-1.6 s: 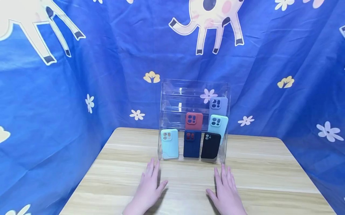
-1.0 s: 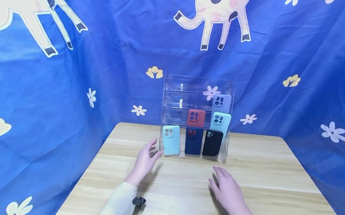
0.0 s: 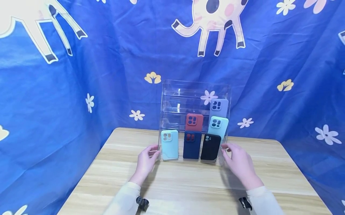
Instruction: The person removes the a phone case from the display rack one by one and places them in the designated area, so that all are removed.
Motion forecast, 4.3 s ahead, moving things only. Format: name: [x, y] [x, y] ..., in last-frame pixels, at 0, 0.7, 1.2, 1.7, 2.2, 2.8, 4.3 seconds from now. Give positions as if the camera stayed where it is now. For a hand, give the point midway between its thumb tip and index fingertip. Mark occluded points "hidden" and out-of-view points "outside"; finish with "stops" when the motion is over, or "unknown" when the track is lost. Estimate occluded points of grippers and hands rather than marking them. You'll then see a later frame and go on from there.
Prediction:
black phone case: [211, 147] [211, 147] [211, 148] [212, 149] [209, 146] [193, 158] [168, 191]
right hand: [213, 149] [210, 138] [211, 140] [210, 141] [207, 138] [192, 149] [166, 172]

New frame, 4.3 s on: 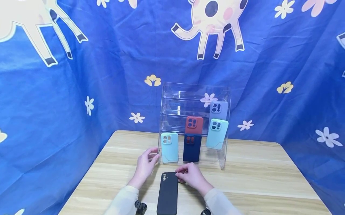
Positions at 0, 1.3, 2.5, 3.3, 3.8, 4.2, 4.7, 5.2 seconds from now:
right hand: [166, 175] [168, 179] [183, 156] [192, 137] stops

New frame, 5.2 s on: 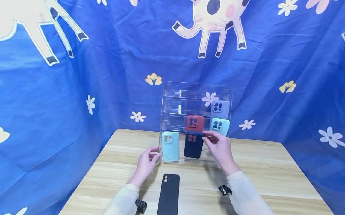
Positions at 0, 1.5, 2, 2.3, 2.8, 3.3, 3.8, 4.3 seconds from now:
navy blue phone case: [194, 145] [191, 181] [189, 191] [189, 193] stops
right hand: [194, 136] [190, 163] [188, 172] [187, 174] [186, 177] [186, 178] [186, 179] [185, 172]

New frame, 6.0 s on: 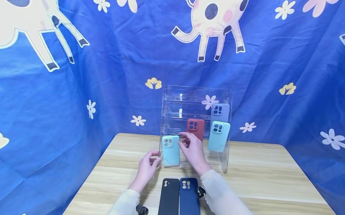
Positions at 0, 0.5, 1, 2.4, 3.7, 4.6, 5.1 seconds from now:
mint green phone case: [171, 150] [171, 150] [171, 151] [187, 152] [212, 183] [210, 196] [209, 197]
right hand: [170, 138] [168, 138] [169, 139] [188, 141] [213, 165] [209, 180] [205, 181]

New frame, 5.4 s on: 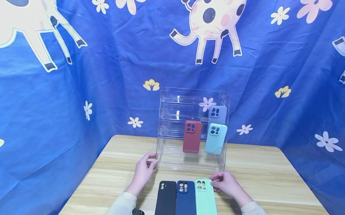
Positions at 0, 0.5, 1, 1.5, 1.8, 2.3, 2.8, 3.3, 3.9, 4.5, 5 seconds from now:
mint green phone case: [216, 139] [216, 139] [216, 139] [216, 139] [216, 139] [215, 139] [215, 140] [216, 137] [217, 133] [218, 150] [222, 170]
right hand: [202, 184] [203, 185] [210, 168] [216, 141] [218, 131] [216, 129] [217, 129] [219, 128] [222, 126] [223, 137] [224, 155]

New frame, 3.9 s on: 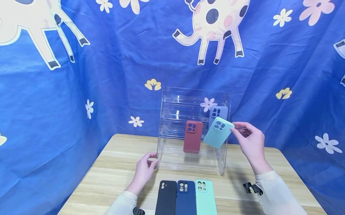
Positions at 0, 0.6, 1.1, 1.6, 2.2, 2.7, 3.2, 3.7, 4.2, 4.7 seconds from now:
mint green phone case: [218, 133] [219, 150] [223, 170] [226, 185] [226, 195] [226, 199] stops
right hand: [223, 126] [224, 138] [225, 155] [225, 168] [223, 177] [221, 183] [219, 184] [219, 186] [212, 173] [200, 148]

